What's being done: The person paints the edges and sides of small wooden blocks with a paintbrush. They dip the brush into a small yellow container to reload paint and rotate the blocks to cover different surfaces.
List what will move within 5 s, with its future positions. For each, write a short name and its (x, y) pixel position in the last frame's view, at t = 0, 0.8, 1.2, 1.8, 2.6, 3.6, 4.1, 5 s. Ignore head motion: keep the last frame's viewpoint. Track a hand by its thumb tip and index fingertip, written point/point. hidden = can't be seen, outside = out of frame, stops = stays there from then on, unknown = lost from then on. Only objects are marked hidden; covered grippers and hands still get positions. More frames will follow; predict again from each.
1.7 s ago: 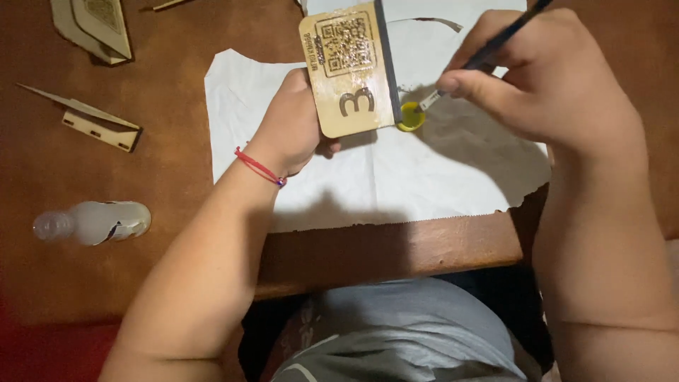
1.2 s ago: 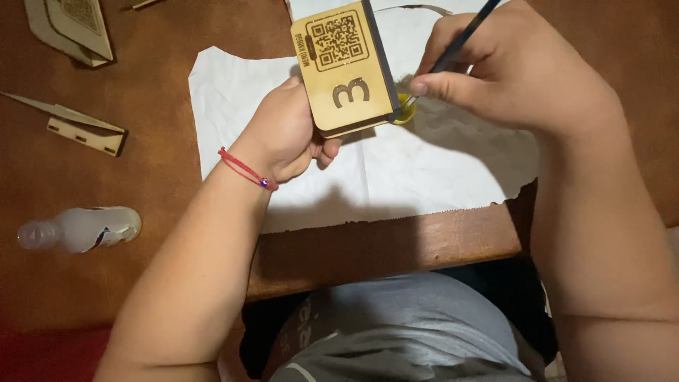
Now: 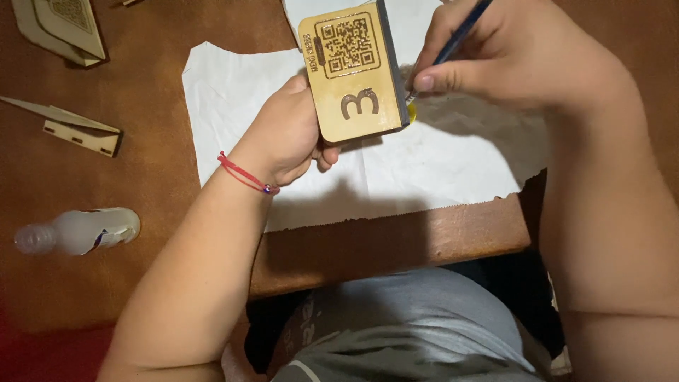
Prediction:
wooden holder with QR code and number 3: (353, 72) (353, 75) (358, 77) (338, 61) (329, 56) (336, 63) (338, 63) (345, 71)
blue-handled paintbrush: (450, 47) (432, 57) (432, 52) outside (499, 30) (482, 59) (480, 68) (461, 128)
left hand: (344, 79)/(374, 78) (342, 85)/(378, 85) (355, 84)/(389, 87) (339, 70)/(371, 65) (331, 71)/(358, 76) (329, 78)/(351, 89) (329, 82)/(319, 95) (330, 94)/(338, 103)
right hand: (418, 86)/(421, 78) (425, 27)/(427, 43) (424, 22)/(421, 52) outside (407, 74)/(414, 69) (385, 114)/(387, 107) (396, 84)/(405, 86) (363, 139)/(372, 125)

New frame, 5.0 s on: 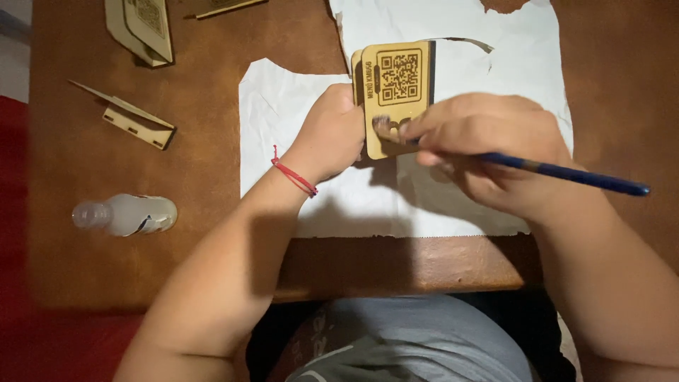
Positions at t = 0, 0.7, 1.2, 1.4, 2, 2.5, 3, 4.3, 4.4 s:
wooden holder with QR code and number 3: (396, 100) (400, 105) (394, 97) (390, 92) (401, 106) (395, 107) (398, 110) (401, 118) (400, 116)
blue-handled paintbrush: (511, 161) (521, 142) (502, 193) (471, 203) (537, 141) (545, 126) (552, 120) (531, 139) (520, 141)
left hand: (378, 118)/(385, 127) (386, 108)/(370, 131) (386, 110)/(378, 124) (366, 119)/(362, 124) (389, 113)/(367, 129) (400, 115)/(409, 123) (398, 117)/(411, 128) (394, 120)/(415, 133) (396, 124)/(413, 130)
right hand: (418, 161)/(426, 150) (418, 176)/(423, 165) (423, 155)/(436, 143) (403, 180)/(402, 176) (450, 118)/(452, 110) (449, 161)/(446, 150) (461, 155)/(462, 150) (435, 179)/(440, 171) (435, 185)/(433, 173)

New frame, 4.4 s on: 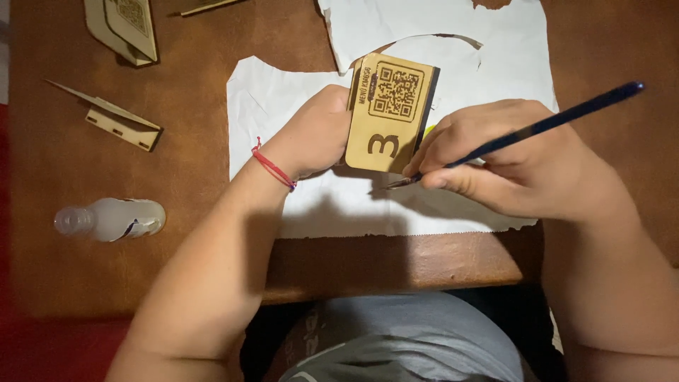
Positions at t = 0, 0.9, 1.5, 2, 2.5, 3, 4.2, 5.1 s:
wooden holder with QR code and number 3: (392, 114) (394, 122) (399, 123) (398, 129) (397, 131) (397, 128) (397, 126) (395, 134)
blue-handled paintbrush: (511, 138) (513, 194) (502, 211) (533, 169) (527, 122) (482, 220) (546, 90) (538, 160)
left hand: (387, 122)/(405, 127) (385, 129)/(395, 144) (384, 130)/(375, 151) (381, 133)/(355, 141) (387, 131)/(387, 155) (384, 135)/(359, 148) (389, 127)/(392, 151) (391, 132)/(353, 146)
right hand: (428, 183)/(425, 171) (414, 203)/(417, 204) (408, 218)/(402, 211) (423, 144)/(446, 170) (438, 101)/(452, 102) (384, 214)/(391, 212) (484, 79)/(498, 87) (463, 171)/(432, 165)

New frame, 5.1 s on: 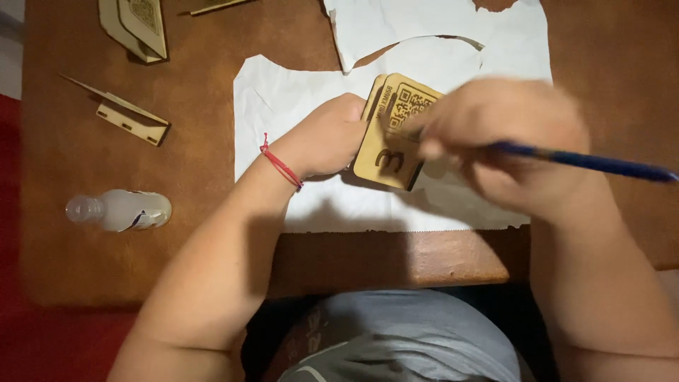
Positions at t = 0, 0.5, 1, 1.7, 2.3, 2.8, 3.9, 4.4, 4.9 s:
blue-handled paintbrush: (533, 153) (527, 145) (546, 87) (545, 87) (549, 133) (564, 101) (543, 106) (524, 158) (539, 120)
left hand: (393, 130)/(355, 143) (393, 131)/(363, 147) (385, 130)/(379, 152) (386, 129)/(389, 149) (391, 129)/(402, 144) (388, 128)/(402, 147) (389, 125)/(394, 145) (384, 131)/(389, 149) (387, 128)/(374, 148)
right hand: (460, 163)/(432, 159) (422, 154)/(422, 162) (463, 76)/(477, 84) (474, 83)/(484, 81) (452, 170)/(461, 169) (485, 80)/(498, 88) (463, 105)/(470, 102) (434, 175)/(435, 173) (462, 119)/(458, 111)

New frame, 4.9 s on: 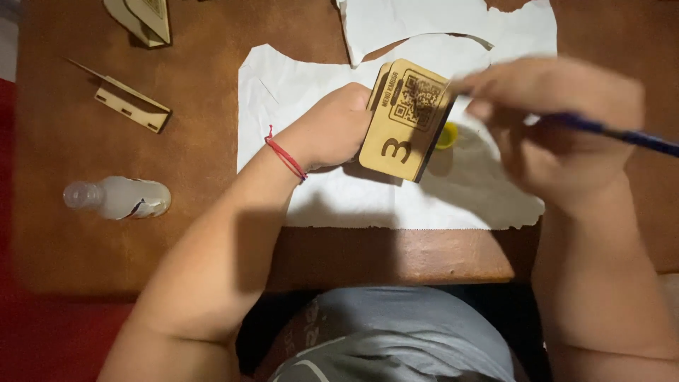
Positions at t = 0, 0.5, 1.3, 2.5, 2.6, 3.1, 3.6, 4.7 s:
wooden holder with QR code and number 3: (407, 120) (410, 124) (416, 131) (406, 109) (407, 109) (403, 101) stops
blue-handled paintbrush: (557, 118) (549, 109) (661, 20) (518, 106) (513, 106) (523, 77) (504, 69) (487, 69)
left hand: (396, 123)/(382, 142) (398, 123)/(375, 144) (395, 120)/(353, 137) (399, 120)/(422, 101) (400, 122)/(419, 102) (398, 117)/(411, 97) (407, 132)/(410, 96) (410, 138)/(411, 92)
right hand: (479, 115)/(473, 106) (474, 93)/(482, 98) (664, 12)/(674, 14) (478, 123)/(481, 125) (470, 126)/(476, 126) (475, 113)/(467, 114) (481, 78)/(488, 80) (475, 54)/(482, 67)

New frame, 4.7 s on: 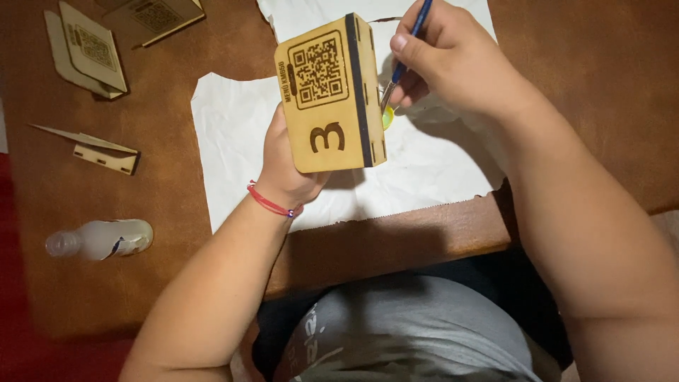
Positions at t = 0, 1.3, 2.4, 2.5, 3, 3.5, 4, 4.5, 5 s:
wooden holder with QR code and number 3: (331, 95) (310, 89) (310, 129) (310, 134) (311, 133) (311, 125) (301, 129) (301, 123) (302, 128)
blue-handled paintbrush: (407, 49) (486, 132) (485, 133) (482, 183) (505, 171) (532, 85) (524, 87) (518, 100) (543, 66)
left hand: (342, 132)/(335, 88) (305, 113)/(332, 99) (301, 116)/(321, 129) (316, 106)/(330, 124) (313, 109)/(331, 118) (300, 124)/(319, 117) (298, 113)/(306, 117) (277, 135)/(300, 137) (285, 130)/(297, 153)
right hand: (392, 37)/(402, 48) (416, 112)/(410, 96) (470, 149)/(427, 113) (394, 170)/(395, 146) (419, 149)/(400, 155) (447, 56)/(439, 65) (455, 104)/(436, 103) (496, 121)/(456, 106) (477, 37)/(460, 48)

